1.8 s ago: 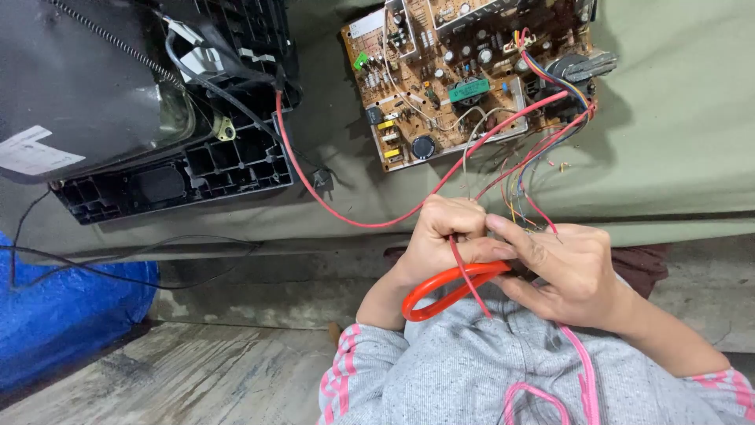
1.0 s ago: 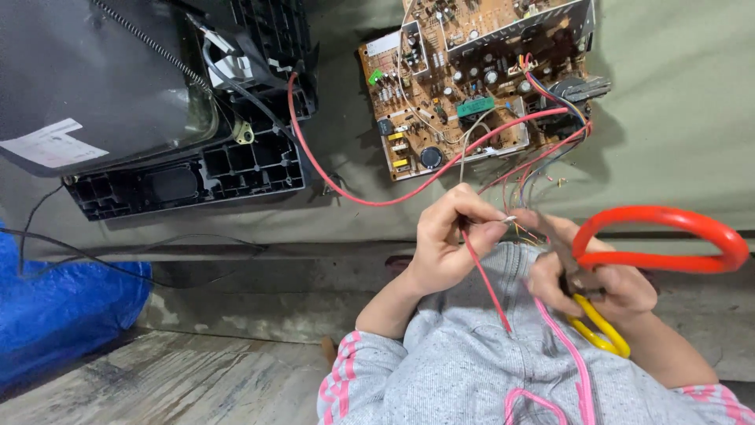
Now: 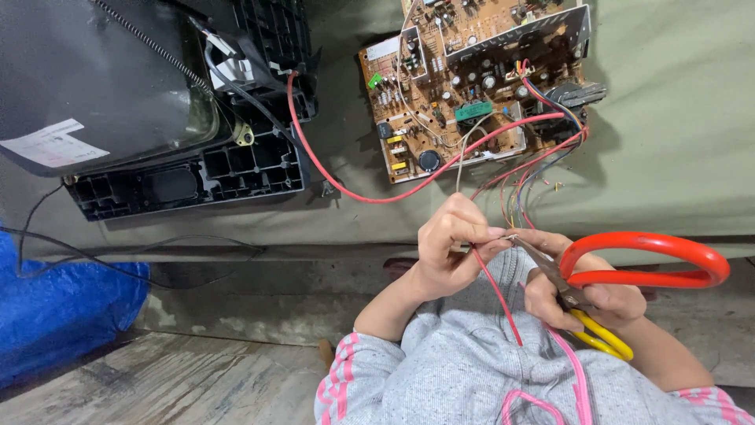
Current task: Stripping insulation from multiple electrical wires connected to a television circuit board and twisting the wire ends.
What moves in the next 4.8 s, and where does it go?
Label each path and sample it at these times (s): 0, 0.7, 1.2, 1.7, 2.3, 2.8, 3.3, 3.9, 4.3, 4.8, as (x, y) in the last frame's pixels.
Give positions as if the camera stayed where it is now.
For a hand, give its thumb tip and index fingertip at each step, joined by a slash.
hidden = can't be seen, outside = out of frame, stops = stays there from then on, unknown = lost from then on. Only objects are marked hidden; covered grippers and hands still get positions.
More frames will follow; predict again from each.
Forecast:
scissors with red and yellow handles: (569, 290) (576, 289) (578, 282) (577, 274) (575, 272) (555, 282) (546, 274) (570, 267) stops
short red wire: (487, 272) (490, 271) (484, 271) (457, 266) (456, 268) (434, 262) (445, 263) (457, 263) (461, 265) (469, 268)
left hand: (502, 242)/(492, 235) (508, 242)/(495, 236) (506, 243)/(498, 232) (500, 233)/(497, 232) (496, 219)/(502, 232) (480, 230)/(487, 247) (488, 216)/(493, 234) (500, 212)/(502, 232) (504, 214)/(502, 225) (507, 213)/(506, 220)
right hand: (593, 292)/(511, 235) (597, 290)/(515, 233) (593, 275)/(515, 229) (591, 262)/(507, 229) (584, 261)/(505, 227) (563, 281)/(488, 243) (529, 288)/(499, 239) (583, 276)/(515, 226) (588, 271)/(516, 224) (581, 272)/(520, 220)

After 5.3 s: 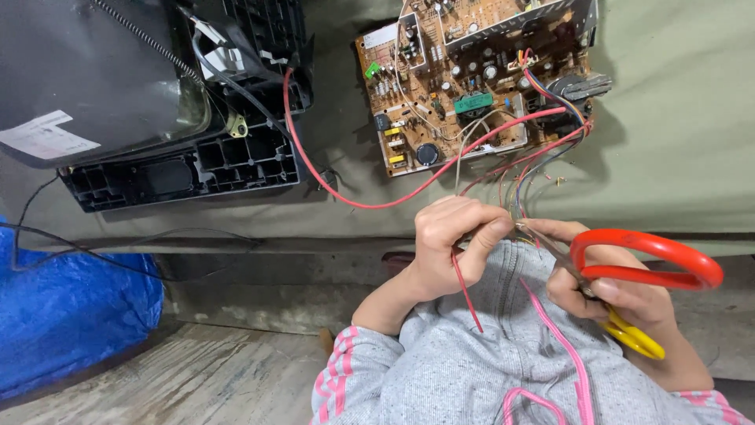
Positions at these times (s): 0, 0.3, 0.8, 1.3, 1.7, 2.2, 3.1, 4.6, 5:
scissors with red and yellow handles: (585, 280) (578, 276) (562, 263) (577, 272) (574, 267) (546, 268) (579, 273) (597, 228) (597, 224)
short red wire: (459, 272) (455, 275) (465, 277) (470, 277) (476, 282) (471, 268) (465, 279) (465, 284) (459, 281)
left hand: (507, 221)/(507, 229) (503, 218)/(503, 227) (509, 220)/(508, 227) (506, 222)/(508, 227) (504, 222)/(505, 223) (508, 222)/(507, 230) (510, 231)/(510, 231) (507, 247)/(511, 247) (504, 238)/(508, 240)
right hand: (596, 282)/(524, 221) (586, 288)/(520, 219) (566, 295)/(530, 216) (590, 270)/(523, 214) (571, 293)/(536, 204) (529, 279)/(540, 206) (587, 291)/(527, 218) (540, 235)/(588, 133) (536, 243)/(572, 128)

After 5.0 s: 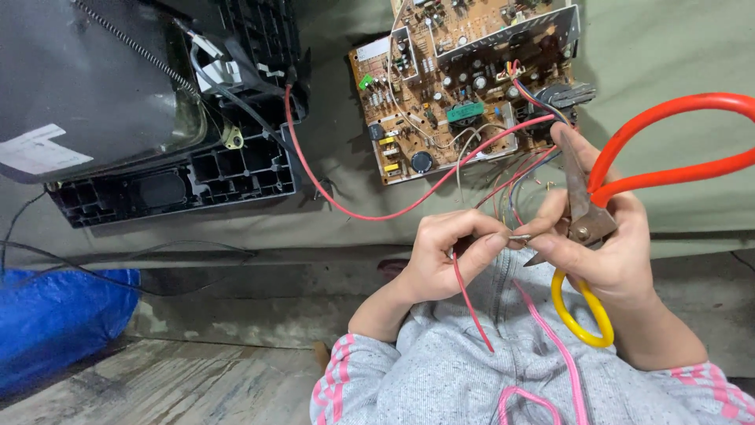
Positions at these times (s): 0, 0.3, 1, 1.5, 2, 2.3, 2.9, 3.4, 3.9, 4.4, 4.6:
scissors with red and yellow handles: (591, 221) (591, 222) (586, 222) (581, 217) (577, 216) (587, 224) (581, 233) (577, 248) (656, 263) (680, 322) (672, 326)
short red wire: (460, 281) (462, 281) (461, 281) (464, 280) (462, 278) (457, 276) (453, 275) (470, 278) (451, 329) (495, 340) (523, 334)
thin off-white wire: (458, 179) (466, 178) (467, 178) (468, 178) (467, 176) (466, 176) (468, 178) (462, 173) (514, 240) (540, 280) (537, 278)
left hand: (502, 237)/(506, 240) (507, 237)/(513, 244) (508, 243)/(514, 249) (513, 249)/(517, 253) (509, 245)/(514, 249) (506, 246)/(511, 250) (501, 255)/(506, 266) (499, 243)/(498, 240) (458, 390)/(500, 309) (541, 389)/(543, 403) (547, 385)/(526, 395)
right hand: (534, 241)/(563, 131) (534, 241)/(564, 132) (539, 244)/(547, 139) (545, 246)/(524, 140) (538, 245)/(521, 139) (535, 245)/(546, 136) (526, 257)/(527, 156) (521, 264)/(543, 162) (590, 272)/(639, 134) (605, 324)/(661, 182) (594, 319)/(696, 189)

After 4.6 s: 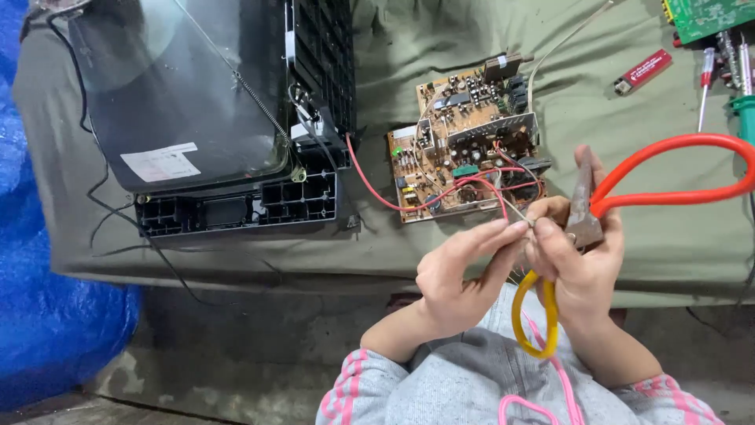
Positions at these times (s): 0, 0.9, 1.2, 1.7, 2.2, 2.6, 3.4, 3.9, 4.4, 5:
scissors with red and yellow handles: (585, 224) (571, 279) (571, 278) (565, 276) (566, 264) (573, 257) (569, 258) (567, 242) (580, 226) (565, 215)
short red wire: (500, 201) (509, 201) (508, 201) (506, 203) (501, 204) (506, 203) (502, 201) (502, 205) (483, 210) (532, 173)
thin off-white wire: (512, 207) (514, 185) (512, 184) (512, 184) (509, 190) (511, 189) (509, 187) (512, 190) (507, 202) (507, 182)
left hand: (516, 245)/(502, 226) (520, 250)/(470, 232) (512, 248)/(470, 240) (505, 256)/(466, 239) (493, 247)/(457, 251) (500, 250)/(459, 247) (507, 251)/(462, 264) (505, 254)/(453, 258) (463, 237)/(447, 234) (514, 238)/(517, 217)
right hand: (543, 220)/(584, 151) (517, 240)/(516, 234) (513, 243)/(515, 230) (518, 245)/(628, 222) (507, 240)/(513, 227) (507, 239)/(528, 212) (516, 242)/(569, 179) (518, 241)/(570, 162) (539, 234)/(572, 151) (541, 230)/(528, 155)

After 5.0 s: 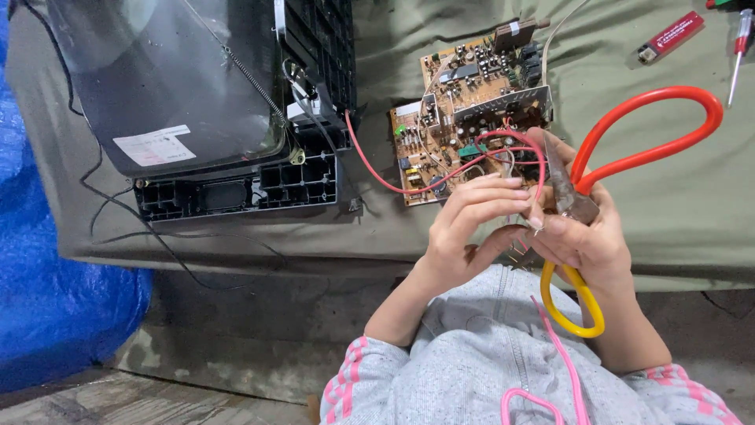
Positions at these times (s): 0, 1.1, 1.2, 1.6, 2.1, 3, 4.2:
scissors with red and yellow handles: (574, 203) (516, 267) (516, 265) (515, 258) (515, 257) (532, 242) (534, 237)
short red wire: (539, 156) (551, 112) stops
thin off-white wire: (511, 168) (492, 177) (494, 176) (498, 175) (497, 177) (499, 169) (503, 177)
left hand: (517, 229)/(520, 207) (480, 211)/(491, 207) (483, 210)/(494, 208) (483, 209)/(496, 209) (479, 210)/(501, 213) (522, 253)/(519, 205) (519, 237)/(499, 237)
right hand: (547, 221)/(535, 136) (516, 280)/(504, 212) (523, 281)/(505, 216) (520, 277)/(507, 218) (516, 276)/(516, 224) (530, 255)/(534, 208) (524, 250)/(535, 210)

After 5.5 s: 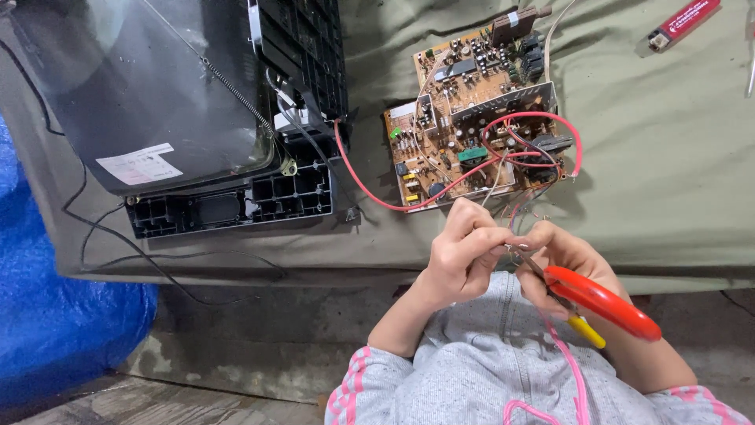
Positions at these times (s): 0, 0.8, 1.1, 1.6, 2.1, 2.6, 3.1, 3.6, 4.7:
scissors with red and yellow handles: (554, 283) (550, 279) (543, 273) (529, 282) (526, 276) (545, 281) (548, 285) (550, 285) (555, 268)
left hand: (497, 239)/(517, 234) (488, 232)/(506, 237) (498, 237)/(512, 236) (518, 263)/(495, 260) (516, 255)/(490, 263) (489, 238)/(511, 244) (499, 247)/(523, 236) (502, 247)/(521, 235) (520, 236)/(516, 225)
right hand: (549, 285)/(526, 253) (542, 275)/(515, 252) (557, 278)/(517, 242) (535, 292)/(517, 243) (522, 290)/(517, 244) (567, 296)/(506, 226) (571, 296)/(508, 234) (572, 289)/(513, 233) (573, 279)/(525, 220)

